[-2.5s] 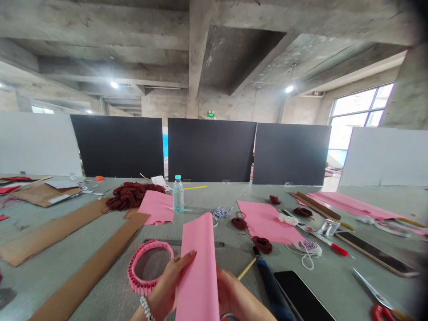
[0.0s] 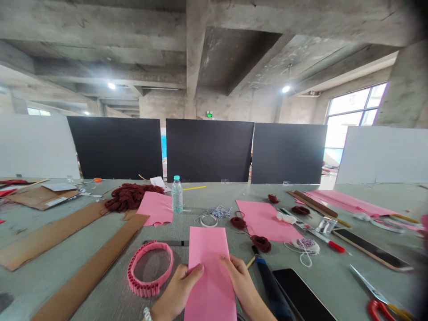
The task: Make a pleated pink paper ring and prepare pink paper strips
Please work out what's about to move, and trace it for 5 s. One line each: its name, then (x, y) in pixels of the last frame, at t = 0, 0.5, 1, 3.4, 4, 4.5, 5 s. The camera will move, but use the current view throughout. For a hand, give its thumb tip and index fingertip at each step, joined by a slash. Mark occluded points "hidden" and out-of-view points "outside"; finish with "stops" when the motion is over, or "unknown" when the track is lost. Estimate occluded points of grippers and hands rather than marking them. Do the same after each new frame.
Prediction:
long pink paper sheet: (210, 275) (213, 279) (215, 281) (200, 269) (203, 267) (200, 264) (199, 261)
left hand: (202, 265)/(191, 279) (205, 271)/(193, 284) (207, 275)/(195, 285) unknown
right hand: (219, 254)/(216, 265) (229, 246)/(236, 265) (233, 240)/(241, 259) (211, 260)/(222, 280) (216, 254)/(224, 274) (212, 261)/(225, 279) (211, 260)/(226, 276)

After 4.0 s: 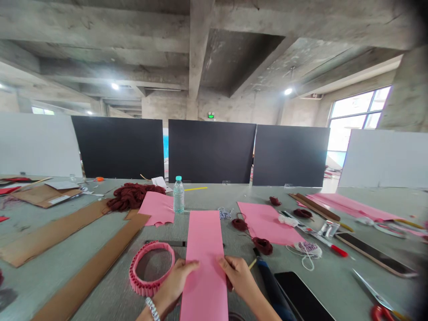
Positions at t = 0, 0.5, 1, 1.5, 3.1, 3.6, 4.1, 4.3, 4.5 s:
long pink paper sheet: (205, 267) (202, 264) (201, 262) (200, 261) (194, 252) (188, 249) (209, 262) (208, 262) (203, 259)
right hand: (218, 255)/(225, 275) (214, 262)/(227, 280) (213, 261)/(228, 278) (213, 264)/(228, 282) (211, 265)/(227, 283) (215, 267)/(227, 295) (223, 254)/(226, 277) (222, 256)/(231, 279) (215, 264)/(225, 289)

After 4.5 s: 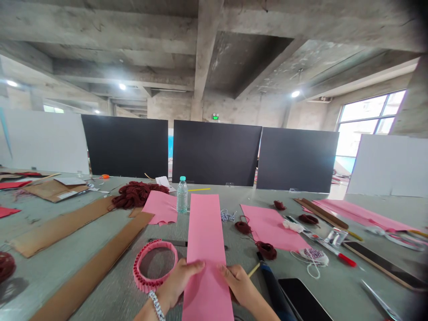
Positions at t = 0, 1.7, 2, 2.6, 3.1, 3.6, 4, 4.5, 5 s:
long pink paper sheet: (207, 259) (215, 266) (214, 274) (212, 267) (214, 268) (216, 270) (216, 270) (208, 270) (216, 271)
left hand: (205, 263)/(210, 261) (212, 280)/(210, 279) (201, 254)/(206, 261) (208, 272)/(213, 280) (216, 275)/(216, 287) (207, 262)/(202, 283) (202, 256)/(201, 266) (198, 251)/(203, 256) (209, 266)/(214, 270)

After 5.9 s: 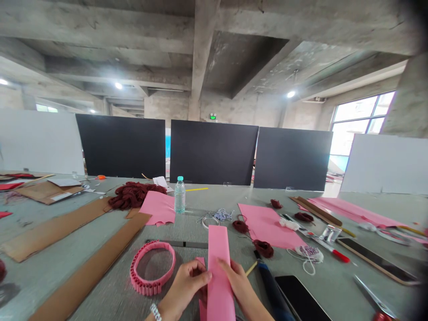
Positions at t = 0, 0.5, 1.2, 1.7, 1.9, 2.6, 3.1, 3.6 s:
long pink paper sheet: (219, 275) (222, 274) (220, 274) (220, 274) (222, 276) (209, 271) stops
left hand: (214, 273)/(209, 279) (217, 279)/(215, 294) (215, 278)/(209, 292) (214, 281)/(209, 292) (214, 289)/(208, 295) unknown
right hand: (218, 259)/(216, 264) (224, 258)/(209, 255) (221, 256)/(217, 260) (220, 256)/(216, 260) (224, 251)/(220, 254) (207, 245)/(206, 245) (208, 248)/(207, 245) (211, 246)/(210, 250)

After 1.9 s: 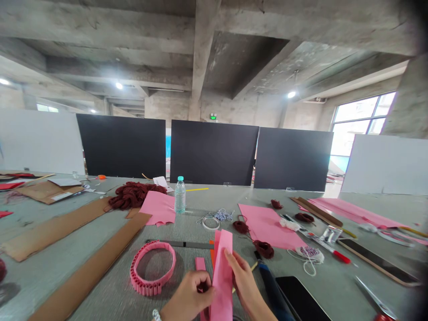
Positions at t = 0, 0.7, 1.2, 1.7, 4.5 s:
long pink paper sheet: (222, 276) (209, 271) (211, 273) (210, 274) (197, 269)
right hand: (224, 251)/(220, 255) (207, 246)/(206, 245) (208, 248)/(207, 246) (211, 247)/(210, 250) (204, 257)/(208, 275)

